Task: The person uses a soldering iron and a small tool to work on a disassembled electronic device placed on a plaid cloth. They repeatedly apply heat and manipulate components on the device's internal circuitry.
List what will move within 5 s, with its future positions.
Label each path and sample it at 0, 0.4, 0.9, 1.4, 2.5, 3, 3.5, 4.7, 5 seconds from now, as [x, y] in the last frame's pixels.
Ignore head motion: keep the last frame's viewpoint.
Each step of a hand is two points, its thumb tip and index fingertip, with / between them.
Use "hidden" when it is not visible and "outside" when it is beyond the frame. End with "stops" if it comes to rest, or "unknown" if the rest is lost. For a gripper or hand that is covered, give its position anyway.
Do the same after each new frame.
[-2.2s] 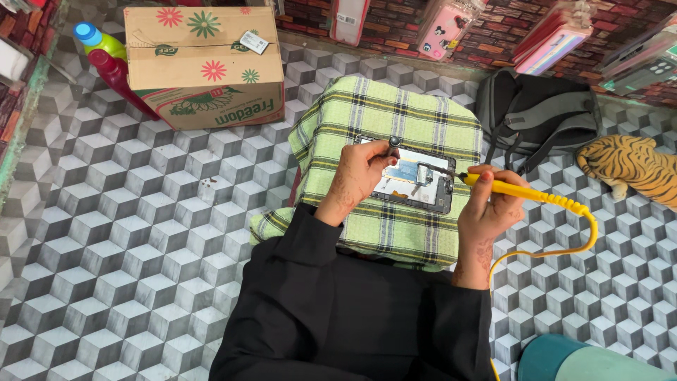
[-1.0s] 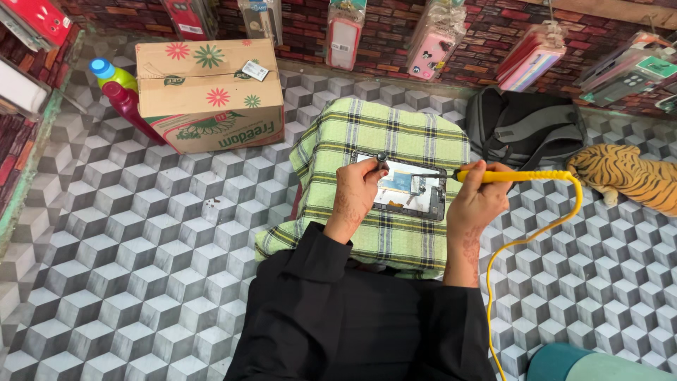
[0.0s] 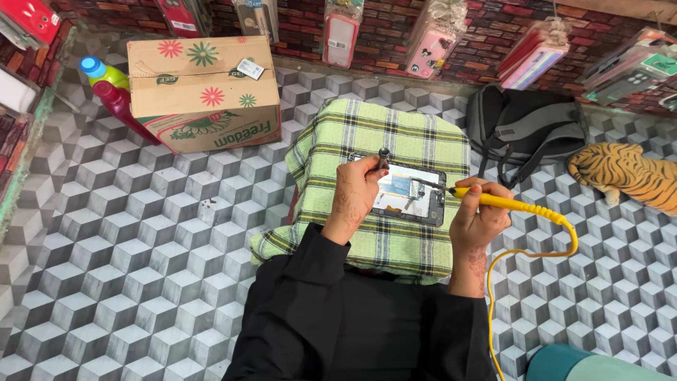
yellow soldering iron: [488, 199] [487, 199] [486, 202] [484, 210] [489, 214] [489, 214] [493, 215] stops
small black-capped screwdriver: [382, 160] [381, 160] [380, 160] [382, 160] [367, 160] [356, 145] [357, 140] [378, 159] [377, 161]
left hand: [384, 170]/[384, 166] [383, 170]/[383, 166] [383, 170]/[383, 164] [385, 169]/[384, 163] [373, 165]/[367, 159] [360, 151]/[355, 153] [363, 147]/[358, 149] [385, 167]/[379, 163] [384, 168]/[379, 165]
right hand: [475, 184]/[480, 187] [474, 184]/[480, 187] [472, 184]/[479, 189] [470, 191]/[477, 194] [475, 196]/[481, 197] [474, 196]/[479, 198] [485, 198]/[489, 200] stops

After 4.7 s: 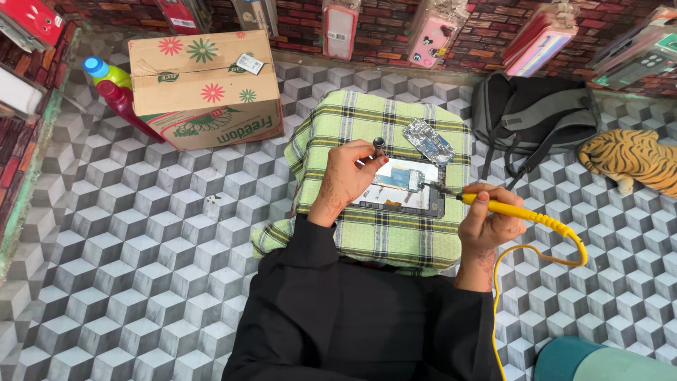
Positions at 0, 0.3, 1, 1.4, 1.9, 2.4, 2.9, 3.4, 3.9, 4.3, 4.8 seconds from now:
yellow soldering iron: [497, 206] [498, 207] [496, 209] [496, 209] [498, 210] [498, 210] [491, 203] [488, 200] stops
small black-capped screwdriver: [378, 151] [378, 153] [376, 155] [377, 158] [378, 157] [378, 158] [374, 166] stops
left hand: [385, 159]/[379, 154] [385, 160]/[379, 157] [384, 163]/[378, 161] [386, 164]/[380, 162] [386, 164]/[381, 162] [384, 166]/[380, 164] [380, 173]/[375, 170] [381, 177]/[374, 176] [381, 176]/[377, 174] stops
right hand: [483, 187]/[488, 190] [484, 188]/[488, 190] [483, 189]/[486, 192] [483, 190]/[486, 193] [488, 191]/[490, 194] [487, 191]/[491, 195] [478, 186]/[483, 188] [473, 183]/[480, 185] [472, 183]/[479, 185] [468, 181]/[476, 183] [466, 181]/[474, 183]

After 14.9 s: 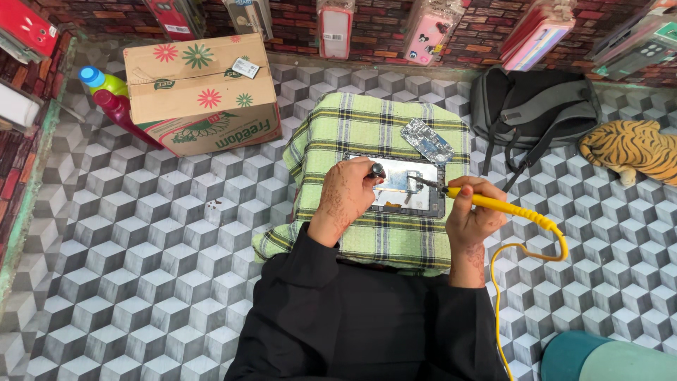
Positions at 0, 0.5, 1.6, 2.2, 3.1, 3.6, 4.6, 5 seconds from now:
yellow soldering iron: [480, 200] [480, 198] [481, 199] [467, 199] stops
small black-capped screwdriver: [377, 170] [376, 171] [377, 172] [364, 170] [355, 164] [361, 163] [364, 167] [365, 167]
left hand: [379, 177]/[377, 176] [377, 178]/[377, 177] [378, 179]/[377, 177] [368, 178]/[372, 175] [362, 174]/[364, 170] [366, 172]/[359, 172] [366, 174]/[372, 171] [365, 175]/[373, 173]
right hand: [465, 184]/[473, 184] [465, 182]/[473, 184] [465, 183]/[473, 185] [449, 181]/[457, 183] stops

